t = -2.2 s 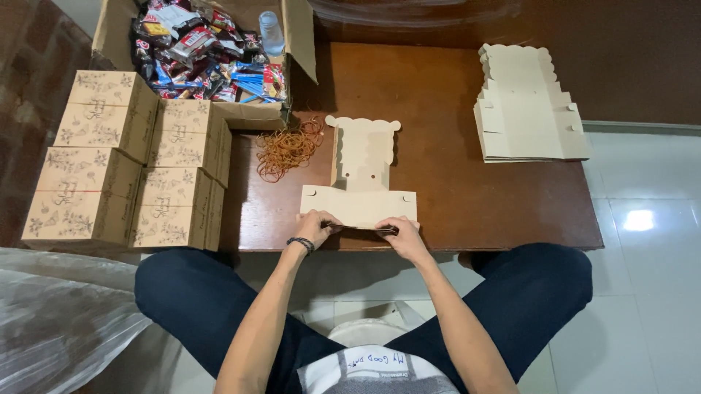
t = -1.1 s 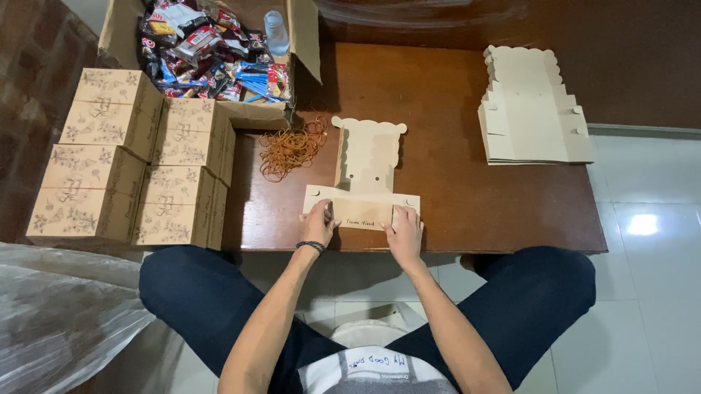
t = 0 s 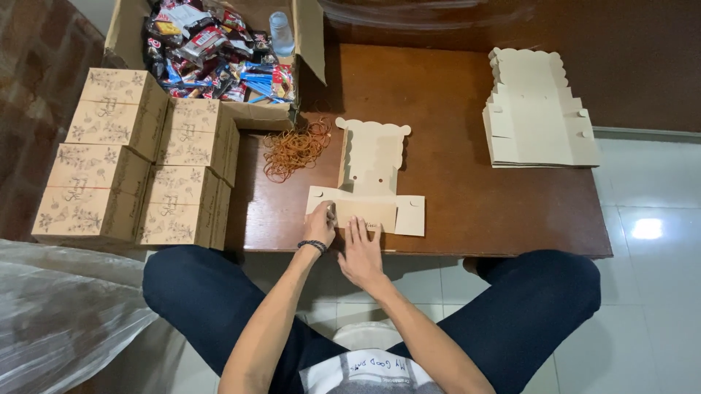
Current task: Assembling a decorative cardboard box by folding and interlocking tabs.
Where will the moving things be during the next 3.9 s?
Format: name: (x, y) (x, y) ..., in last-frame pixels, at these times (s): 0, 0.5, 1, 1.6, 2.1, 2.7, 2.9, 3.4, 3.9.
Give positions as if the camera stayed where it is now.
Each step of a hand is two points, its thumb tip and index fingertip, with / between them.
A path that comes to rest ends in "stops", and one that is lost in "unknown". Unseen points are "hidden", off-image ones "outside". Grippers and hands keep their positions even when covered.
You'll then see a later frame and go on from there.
left hand: (330, 224)/(333, 202) (332, 222)/(331, 203) (332, 222)/(330, 203) (355, 233)/(351, 219) stops
right hand: (338, 255)/(346, 225) (356, 245)/(373, 225) (369, 244)/(388, 223) (389, 223)/(394, 208) (345, 193)/(351, 179) (345, 177)/(352, 161) (325, 184)/(326, 169) (353, 181)/(364, 160) (392, 165)/(418, 148)

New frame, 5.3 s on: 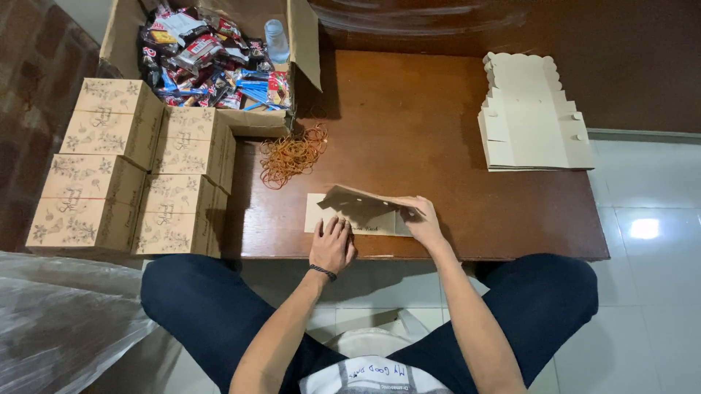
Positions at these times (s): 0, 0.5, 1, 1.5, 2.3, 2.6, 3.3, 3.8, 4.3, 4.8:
scalloped cardboard box blank: (368, 208) (367, 211) (369, 214) (368, 219) (364, 225) stops
left hand: (350, 241)/(349, 223) (339, 229)/(341, 226) (343, 235)/(325, 201) (343, 238)/(340, 220) (322, 249)/(320, 229) (307, 267)/(305, 246) (300, 275)/(298, 252) (298, 277)/(296, 254) (302, 275)/(301, 251) (305, 272)/(305, 248)
right hand: (400, 208)/(388, 202) (393, 218)/(396, 205) (398, 215)/(393, 207) (393, 221)/(389, 213) (398, 219)/(390, 212) (375, 223)/(384, 206) (348, 209)/(358, 193) (328, 207)/(334, 193) (352, 211)/(356, 194) (374, 214)/(376, 196)

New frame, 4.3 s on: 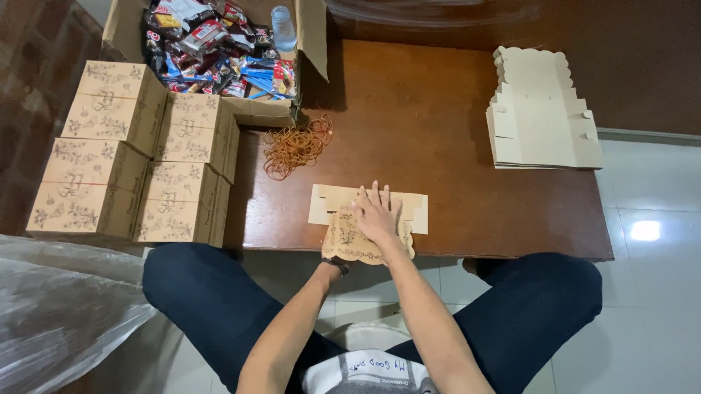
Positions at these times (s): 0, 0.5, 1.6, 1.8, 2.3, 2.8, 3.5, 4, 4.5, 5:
scalloped cardboard box blank: (368, 219) (367, 220) (370, 221) (367, 223) (370, 216) (367, 205) (369, 200) stops
left hand: (305, 269)/(305, 245) (309, 265)/(308, 242) (368, 244)/(366, 220) (366, 245)/(365, 221) (361, 238)/(361, 221) (363, 237)/(361, 233) (360, 237)/(363, 228) (361, 238)/(361, 227) (343, 205)/(348, 210) (359, 219)/(356, 215)
right hand: (357, 205)/(362, 189) (379, 209)/(382, 191) (363, 235)/(368, 212) (353, 283)/(348, 234) (373, 238)/(366, 206) (402, 191)/(391, 185) (388, 193)/(381, 185) (388, 207)/(380, 193) (387, 205)/(378, 193) (375, 218)/(377, 195)

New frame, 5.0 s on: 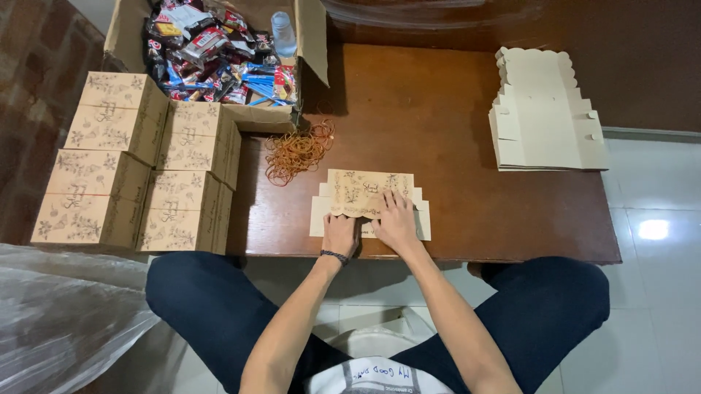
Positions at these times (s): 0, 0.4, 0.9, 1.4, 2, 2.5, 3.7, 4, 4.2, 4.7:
left hand: (360, 222)/(357, 217) (353, 227)/(358, 220) (354, 227)/(341, 203) (357, 229)/(365, 211) (356, 228)/(362, 206) (356, 228)/(362, 207) (357, 228)/(359, 223) (357, 229)/(360, 218) (358, 228)/(363, 212) (358, 227)/(365, 205)
right hand: (376, 221)/(378, 197) (366, 214)/(379, 196) (383, 204)/(393, 185) (382, 192)/(399, 176) (372, 185)/(380, 172) (353, 187)/(359, 170) (327, 186)/(338, 168) (342, 188)/(352, 169) (355, 189)/(364, 169) (384, 188)/(392, 171)

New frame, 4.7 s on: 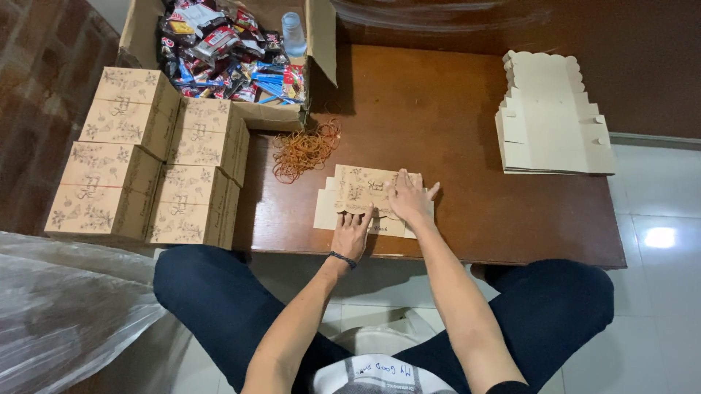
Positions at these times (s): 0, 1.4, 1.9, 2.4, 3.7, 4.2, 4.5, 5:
scalloped cardboard box blank: (376, 199) (377, 204) (380, 186) (381, 186) (372, 192) stops
left hand: (364, 227)/(372, 206) (371, 227)/(380, 196) (372, 192)/(369, 161) (370, 205)/(363, 187) (355, 214)/(345, 209) (380, 223)/(374, 201) (410, 241)/(401, 227) (407, 235)/(403, 234)
right hand: (391, 189)/(400, 173) (388, 247)/(399, 227) (387, 236)/(402, 217) (392, 234)/(407, 215) (406, 231)/(407, 225) (403, 217)/(414, 212) (422, 215)/(427, 212) (419, 221)/(420, 225)

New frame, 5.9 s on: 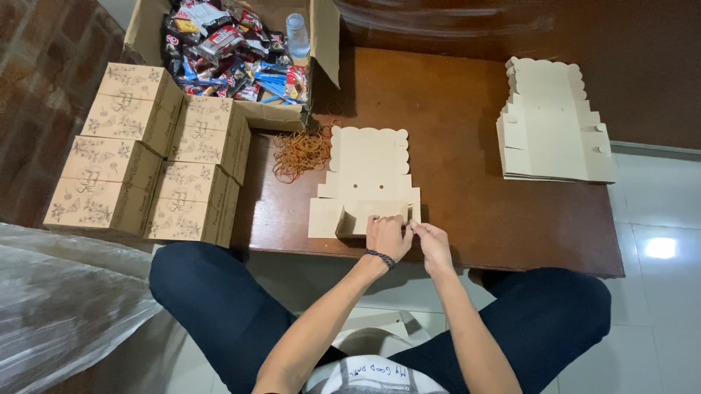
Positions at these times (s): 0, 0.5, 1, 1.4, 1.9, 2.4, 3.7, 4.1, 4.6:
scalloped cardboard box blank: (368, 190) (367, 190) (368, 188) (368, 189) (368, 189) (370, 190) (379, 192) (386, 191) (389, 192)
left hand: (408, 227)/(402, 232) (408, 224)/(403, 229) (407, 223)/(403, 223) (407, 225)/(403, 224) (405, 225)/(402, 224) (400, 225)/(403, 228) (349, 229)/(325, 220) (345, 226)/(327, 219) (349, 226)/(333, 228)
right hand: (410, 222)/(410, 224) (413, 224)/(409, 227) (418, 229)/(409, 229) (417, 227)/(407, 229) (408, 225)/(405, 230) (407, 226)/(408, 229) (408, 227)/(421, 228) (347, 252)/(349, 229) (370, 241)/(363, 234)

